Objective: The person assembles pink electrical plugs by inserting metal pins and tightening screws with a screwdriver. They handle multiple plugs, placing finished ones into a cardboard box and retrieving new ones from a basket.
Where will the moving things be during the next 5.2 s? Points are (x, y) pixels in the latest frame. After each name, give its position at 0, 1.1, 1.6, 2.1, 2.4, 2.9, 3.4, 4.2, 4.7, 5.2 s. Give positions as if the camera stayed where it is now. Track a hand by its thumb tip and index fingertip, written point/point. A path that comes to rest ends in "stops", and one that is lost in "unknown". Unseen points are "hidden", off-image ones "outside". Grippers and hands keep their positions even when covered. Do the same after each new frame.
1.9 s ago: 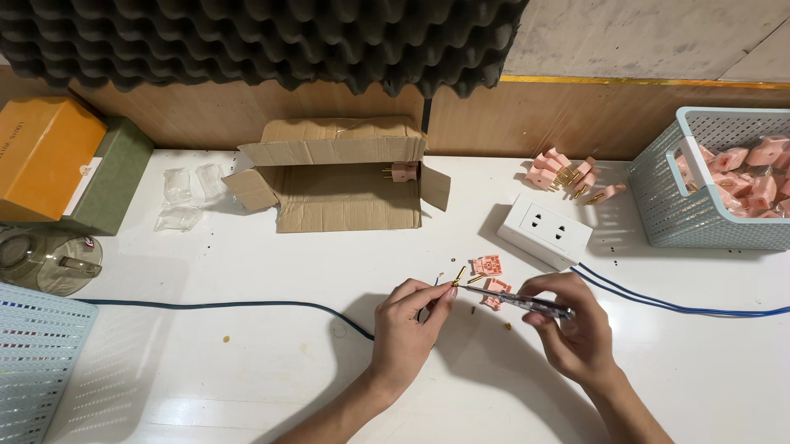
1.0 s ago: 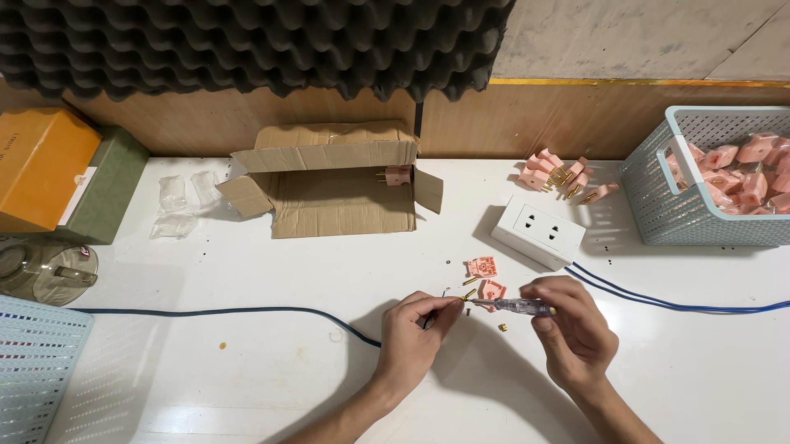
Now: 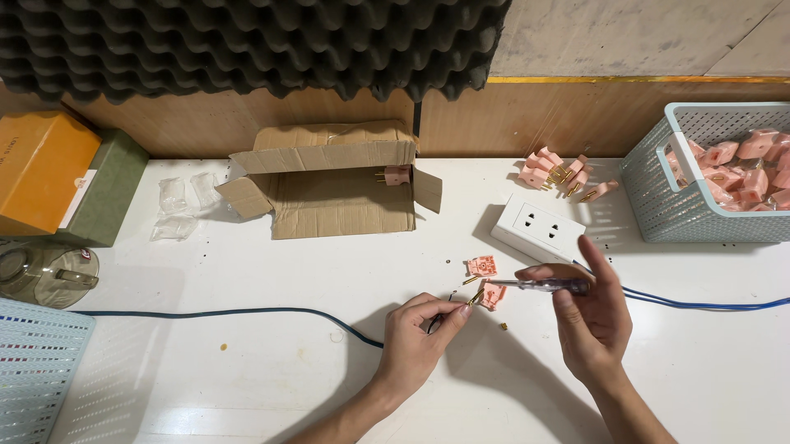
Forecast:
clear-handled screwdriver: (538, 285) hidden (543, 287) (554, 278) (561, 273) hidden hidden hidden hidden hidden
pink plug housing half: (481, 265) (481, 265) (481, 265) (481, 265) (481, 265) (481, 265) (482, 265) (485, 270) (468, 281) (466, 285)
left hand: (466, 312)/(469, 310) (471, 313)/(473, 310) (471, 315)/(474, 313) (438, 283)/(430, 248) (474, 365)/(488, 312) (451, 298)/(455, 295) (489, 273)/(480, 253) (491, 277)/(490, 257) (474, 293)/(478, 273) (471, 297)/(477, 277)
right hand: (563, 295)/(586, 241) (490, 312)/(485, 302) (487, 311)/(478, 304) (498, 298)/(488, 288) (505, 288)/(494, 281) (521, 277)/(514, 275) (527, 271)/(522, 263) (516, 277)/(509, 271) (487, 301)/(479, 293) (491, 298)/(485, 289)

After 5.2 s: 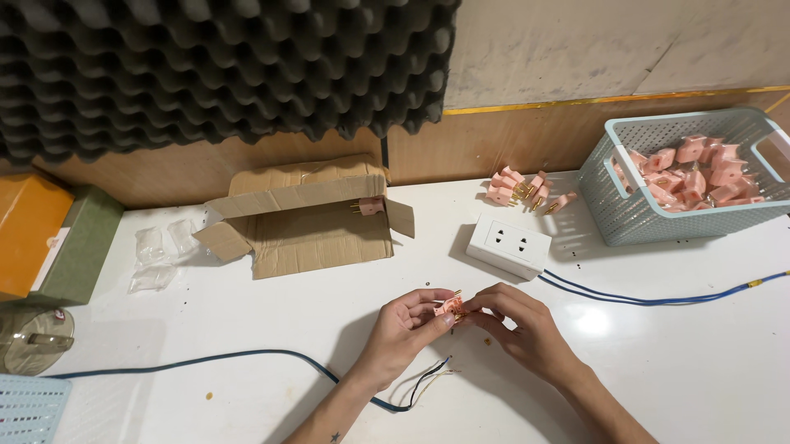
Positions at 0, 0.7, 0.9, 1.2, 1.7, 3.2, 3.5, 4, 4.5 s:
clear-handled screwdriver: hidden (509, 319) (510, 320) (509, 320) (519, 308) (502, 308) (502, 307) (510, 303) (526, 286)
brass plug pin: (459, 317) (462, 318) (463, 318) (461, 319) hidden (463, 315) (464, 315) (462, 317) (454, 296)
right hand: (471, 317)/(464, 309) (476, 315)/(470, 316) (474, 315)/(471, 319) (471, 318)/(459, 306) (474, 317)/(464, 312) (475, 313)/(469, 313) (475, 312)/(469, 316) (469, 315)/(468, 319) (513, 284)/(499, 260)

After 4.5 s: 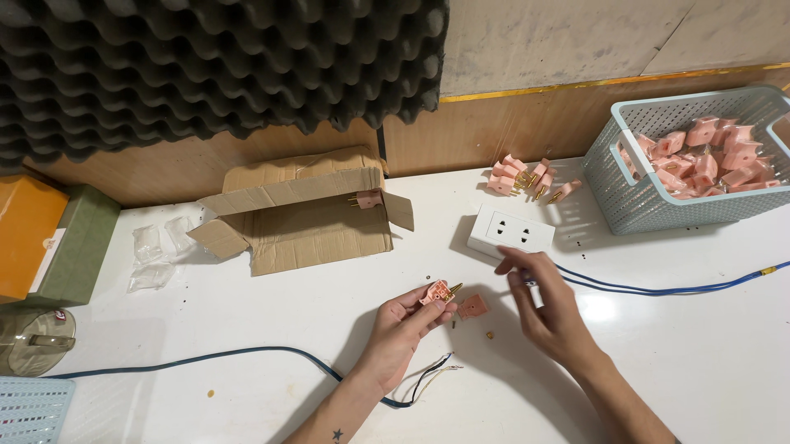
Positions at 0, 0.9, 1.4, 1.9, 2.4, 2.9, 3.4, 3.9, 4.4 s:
clear-handled screwdriver: (528, 279) (505, 278) (499, 281) (494, 285) (481, 291) (476, 291) (474, 292) (470, 293) (468, 294)
pink plug housing half: (436, 292) (429, 284) (428, 284) (429, 284) (424, 280) (417, 278) stops
brass plug pin: (454, 290) (444, 276) (444, 275) (444, 276) (437, 270) (427, 266) stops
left hand: (441, 304)/(448, 287) (433, 298)/(443, 282) (433, 297)/(440, 275) (435, 297)/(437, 271) (427, 292)/(427, 267) (421, 290)/(421, 265) (419, 289)/(417, 263) stops
right hand: (515, 277)/(500, 253) (521, 285)/(528, 270) (513, 292)/(521, 276) (507, 298)/(517, 282) (488, 310)/(498, 296) (483, 297)/(487, 287) (480, 307)/(497, 294) (474, 303)/(482, 297) (473, 303)/(476, 304)

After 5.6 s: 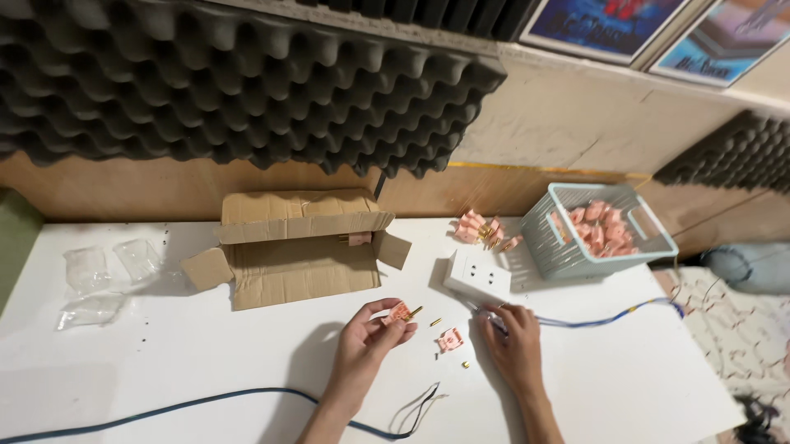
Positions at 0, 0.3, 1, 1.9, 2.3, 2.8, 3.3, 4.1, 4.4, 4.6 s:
clear-handled screwdriver: (494, 319) (485, 314) (478, 324) (484, 319) (479, 312) (470, 309) (476, 310) (488, 318) stops
pink plug housing half: (397, 314) (410, 321) (393, 320) (394, 315) (403, 315) (408, 317) (419, 326) (412, 334) stops
brass plug pin: (415, 312) (425, 322) (409, 319) (412, 317) (420, 318) (424, 318) (429, 330) (425, 338) (425, 338) hidden
brass plug pin: (436, 322) (436, 322) (436, 322) (436, 322) (436, 322) (436, 322) hidden hidden hidden (448, 344)
left hand: (400, 322)/(400, 305) (410, 329)/(408, 313) (394, 322)/(393, 305) (400, 322)/(393, 301) (413, 327)/(399, 303) (407, 318)/(404, 303) (407, 330)/(410, 317) (380, 314)/(386, 304) (413, 327)/(415, 315) (449, 363)/(450, 337)
right hand: (483, 319)/(485, 308) (486, 320)/(481, 311) (468, 345)/(459, 329) (482, 317)/(470, 308) (468, 318)/(460, 309) (455, 311)/(440, 306) (463, 320)/(461, 315) (471, 364)/(472, 366) (472, 358)/(465, 353) (460, 353)/(453, 343)

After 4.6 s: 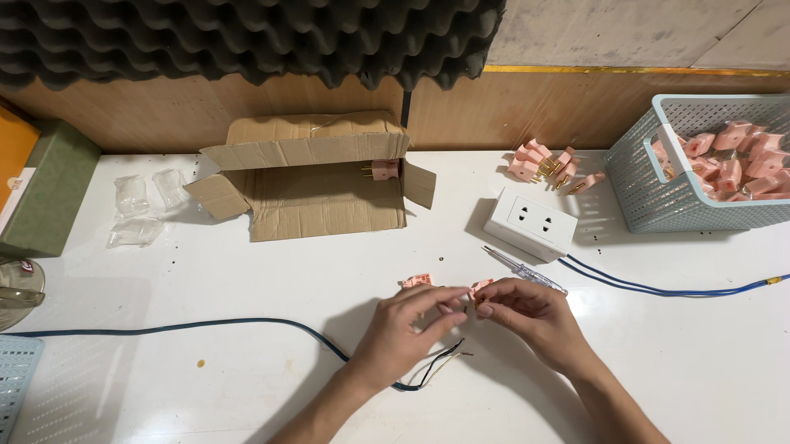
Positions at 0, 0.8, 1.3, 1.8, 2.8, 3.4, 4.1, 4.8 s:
pink plug housing half: (416, 282) (416, 282) (416, 282) (416, 282) (419, 286) (426, 296) (436, 298) (437, 294)
brass plug pin: hidden hidden hidden hidden (439, 290) (448, 306) (453, 306) (455, 300)
brass plug pin: (474, 300) (470, 303) (468, 306) (467, 309) (460, 280) (455, 283) stops
small brass screw terminal: (486, 311) (462, 303) (462, 303) (461, 306) (453, 280) (449, 282) stops
left hand: (462, 321)/(466, 291) (461, 311)/(460, 301) (464, 312)/(459, 305) (464, 315)/(458, 307) (432, 312)/(421, 270) (434, 307)/(439, 283) (435, 292)/(445, 284) (433, 288)/(443, 280)
right hand: (484, 311)/(477, 300) (482, 308)/(468, 287) (476, 316)/(473, 304) (472, 319)/(465, 303) (463, 287)/(456, 279) (456, 291)/(444, 287) (456, 296)/(444, 284) (471, 288)/(465, 260)

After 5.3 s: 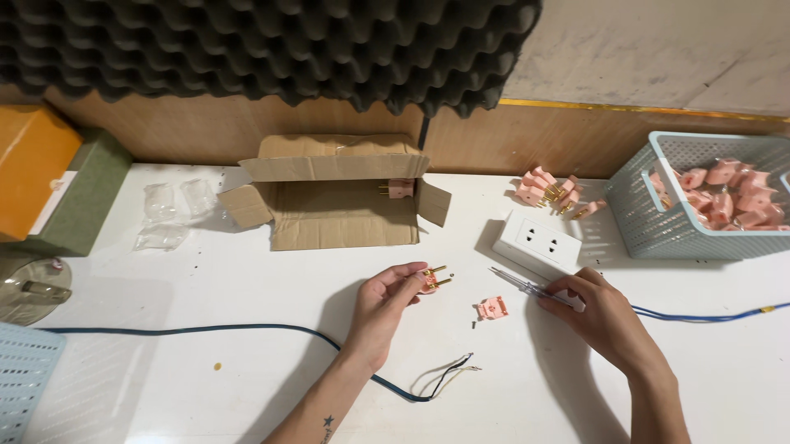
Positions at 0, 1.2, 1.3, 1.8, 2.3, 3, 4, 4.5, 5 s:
clear-handled screwdriver: (535, 289) (512, 301) (511, 305) (502, 306) (496, 311) (490, 306) (491, 309) (494, 315) (538, 294)
pink plug housing half: (426, 281) (435, 284) (435, 284) (440, 287) (435, 287) (430, 286) (432, 285) (435, 287) (455, 302)
brass plug pin: (443, 282) (453, 288) (453, 288) (457, 291) (453, 290) (443, 286) (444, 284) (451, 286) (472, 307)
brass plug pin: (438, 269) (451, 274) (450, 275) (456, 278) (452, 280) (444, 277) (445, 277) (450, 277) (473, 292)
small brass screw terminal: (431, 271) (442, 277) (442, 278) (447, 281) (444, 283) (436, 281) (439, 281) (442, 282) (464, 293)
left hand: (422, 278)/(427, 268) (441, 289)/(441, 274) (440, 291)/(440, 276) (446, 293)/(444, 278) (443, 293)/(442, 278) (435, 291)/(435, 276) (436, 293)/(436, 276) (440, 294)/(439, 277) (462, 304)/(455, 282)
right hand: (543, 303)/(544, 302) (523, 317)/(529, 301) (520, 317)/(525, 305) (511, 320)/(517, 305) (507, 327)/(509, 311) (503, 321)/(500, 299) (491, 319)/(504, 312) (491, 322)/(507, 321) (507, 299)/(505, 286)

